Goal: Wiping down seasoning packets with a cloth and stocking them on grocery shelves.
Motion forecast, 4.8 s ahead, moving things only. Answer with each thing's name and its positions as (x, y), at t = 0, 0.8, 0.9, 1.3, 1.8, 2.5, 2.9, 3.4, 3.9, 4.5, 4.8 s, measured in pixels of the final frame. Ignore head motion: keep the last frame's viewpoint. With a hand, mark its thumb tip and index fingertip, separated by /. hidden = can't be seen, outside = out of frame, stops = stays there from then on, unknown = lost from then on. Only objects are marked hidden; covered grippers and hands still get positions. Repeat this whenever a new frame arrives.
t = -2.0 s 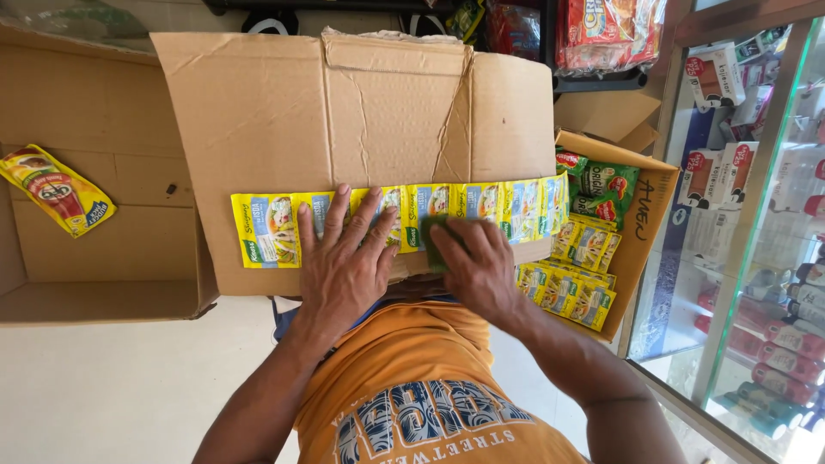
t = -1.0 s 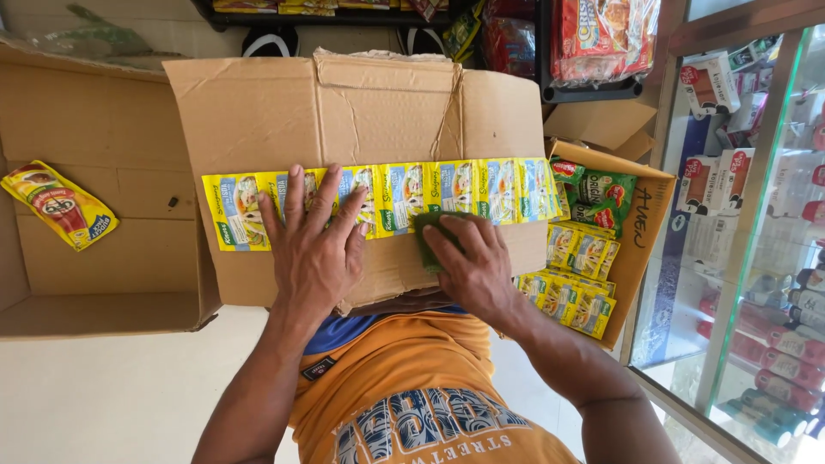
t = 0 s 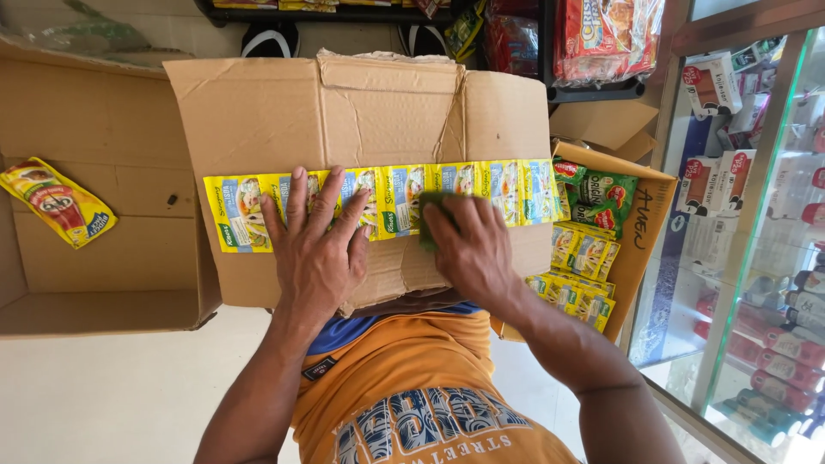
strip of yellow Knorr seasoning packets: (385, 201) (381, 209) (381, 201) (385, 202) (384, 201) (383, 202) (378, 203) (367, 209) (353, 210) stops
folded green cloth: (438, 218) (389, 175) (390, 187) (466, 176) (482, 192) (495, 163) (505, 184) (482, 194) (473, 187) (472, 194) (460, 212)
left hand: (363, 223)/(364, 193) (362, 225)/(364, 194) (363, 224)/(364, 193) (363, 224)/(365, 194) (363, 223)/(366, 192) (359, 226)/(363, 194) (346, 221)/(355, 196) (418, 244)/(415, 207) (413, 239)/(416, 204) stops
right hand: (443, 220)/(423, 207) (392, 185)/(377, 165) (394, 193)/(378, 179) (469, 180)/(456, 169) (489, 198)/(477, 179) (501, 168)/(495, 147) (504, 186)/(509, 165) (482, 204)/(477, 182) (481, 200)/(468, 173) (473, 202)/(464, 182) (463, 215)/(455, 197)

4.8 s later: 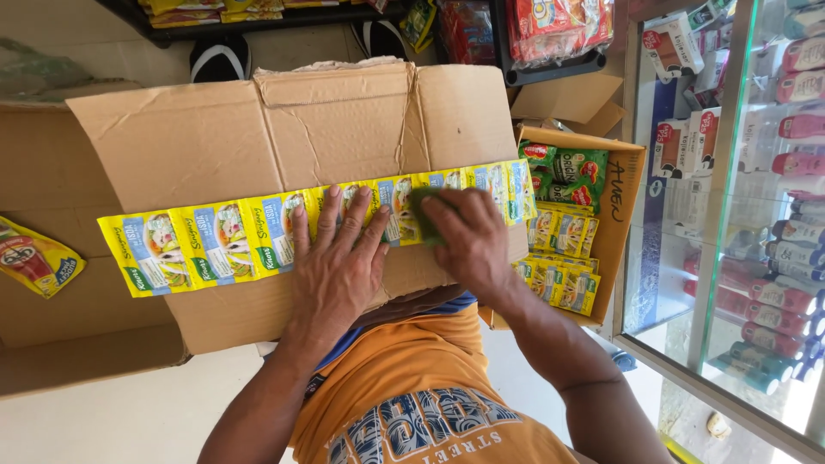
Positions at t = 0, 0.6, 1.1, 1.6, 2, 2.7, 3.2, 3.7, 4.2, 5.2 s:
strip of yellow Knorr seasoning packets: (318, 226) (317, 228) (303, 223) (316, 229) (320, 230) (312, 228) (309, 229) (325, 224) (362, 220) (359, 221)
folded green cloth: (429, 214) (468, 186) (483, 204) (437, 249) (422, 202) (452, 240) (468, 234) (466, 192) (429, 207) (413, 225)
left hand: (385, 246)/(384, 211) (383, 246)/(385, 212) (358, 244)/(374, 220) (392, 252)/(393, 221) (389, 250)/(388, 218) (386, 248)/(384, 218) (385, 244)/(384, 215) (366, 240)/(376, 217) (398, 246)/(385, 214) (372, 234)/(379, 203)
right hand: (434, 216)/(423, 200) (474, 197)/(465, 172) (481, 204)/(488, 186) (431, 261)/(423, 241) (423, 214)/(409, 194) (460, 246)/(445, 226) (473, 241)/(466, 216) (463, 191)/(466, 172) (426, 214)/(427, 190) (415, 231)/(397, 212)

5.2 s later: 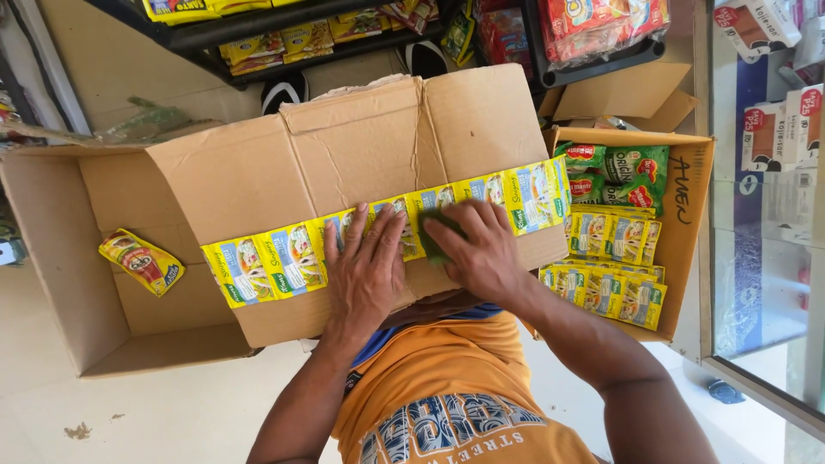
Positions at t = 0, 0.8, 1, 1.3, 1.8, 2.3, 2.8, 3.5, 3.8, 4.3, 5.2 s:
folded green cloth: (437, 233) (459, 187) (487, 177) (476, 254) (457, 259) (441, 262) (536, 152) (461, 211) (443, 200) (418, 253) (458, 217)
left hand: (400, 243)/(404, 213) (388, 243)/(392, 219) (402, 250)/(396, 224) (419, 257)/(405, 230) (418, 252)/(405, 229) (419, 251)/(406, 227) (421, 256)/(399, 232) (415, 253)/(400, 225) (417, 254)/(402, 225) (410, 258)/(395, 214) (416, 259)/(385, 212)
right hand: (440, 240)/(421, 221) (463, 204)/(450, 175) (492, 191)/(482, 165) (475, 259)/(465, 234) (458, 262)/(447, 240) (441, 277)/(431, 247) (528, 158)/(529, 136) (465, 221)/(452, 198) (445, 205)/(431, 185) (431, 254)/(407, 239) (458, 228)/(448, 205)

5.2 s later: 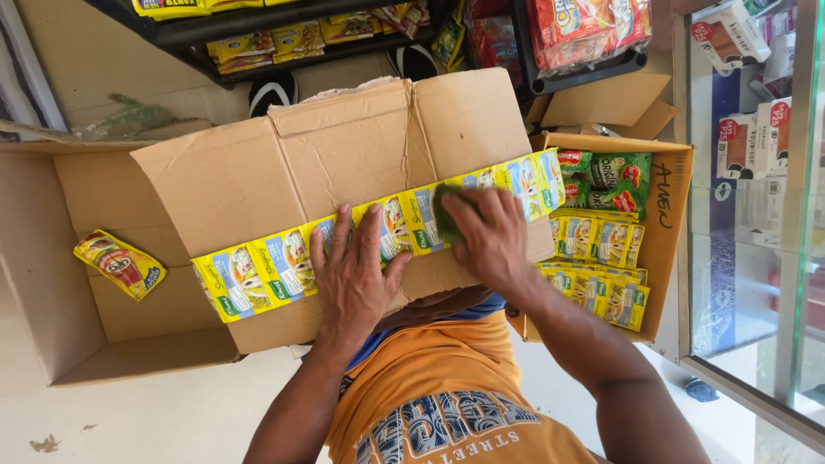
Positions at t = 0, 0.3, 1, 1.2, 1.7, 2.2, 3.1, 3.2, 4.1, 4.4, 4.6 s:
strip of yellow Knorr seasoning packets: (380, 233) (378, 231) (371, 227) (372, 228) (368, 229) (366, 232) (366, 247) stops
folded green cloth: (449, 211) (473, 208) (462, 230) (450, 256) (461, 246) (467, 214) (441, 228) (443, 246) (476, 186) (497, 237) (502, 188)
left hand: (408, 255)/(376, 208) (410, 253)/(380, 209) (405, 256)/(406, 225) (413, 256)/(410, 223) (410, 255)/(410, 225) (408, 253)/(411, 228) (431, 259)/(421, 228) (428, 257)/(420, 227) stops
right hand: (449, 223)/(439, 200) (474, 215)/(471, 190) (456, 235)/(452, 220) (453, 264)/(437, 242) (464, 259)/(451, 229) (468, 227)/(462, 194) (441, 240)/(434, 214) (442, 255)/(433, 234) (476, 198)/(472, 173) (497, 244)/(491, 218) (507, 196)/(504, 173)

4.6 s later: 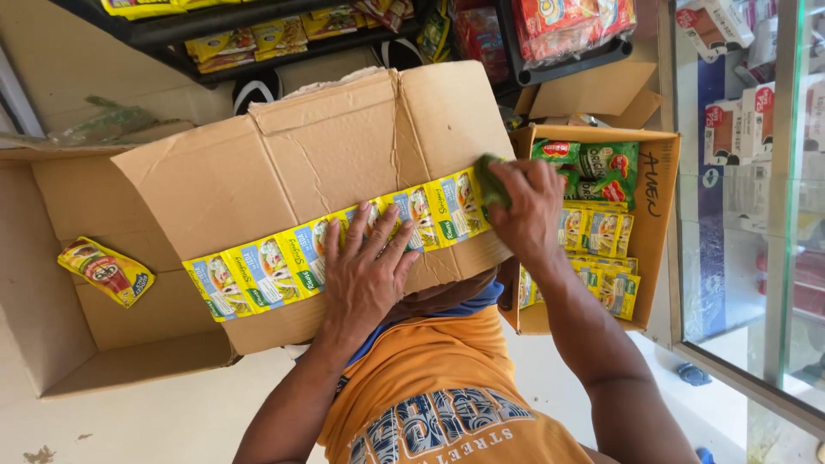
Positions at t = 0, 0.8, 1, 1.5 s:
folded green cloth: (491, 182) (567, 163) (469, 202) (449, 239)
right hand: (496, 190)/(493, 167) (556, 166)/(557, 146) (481, 206)/(470, 180) (457, 238)/(453, 217)

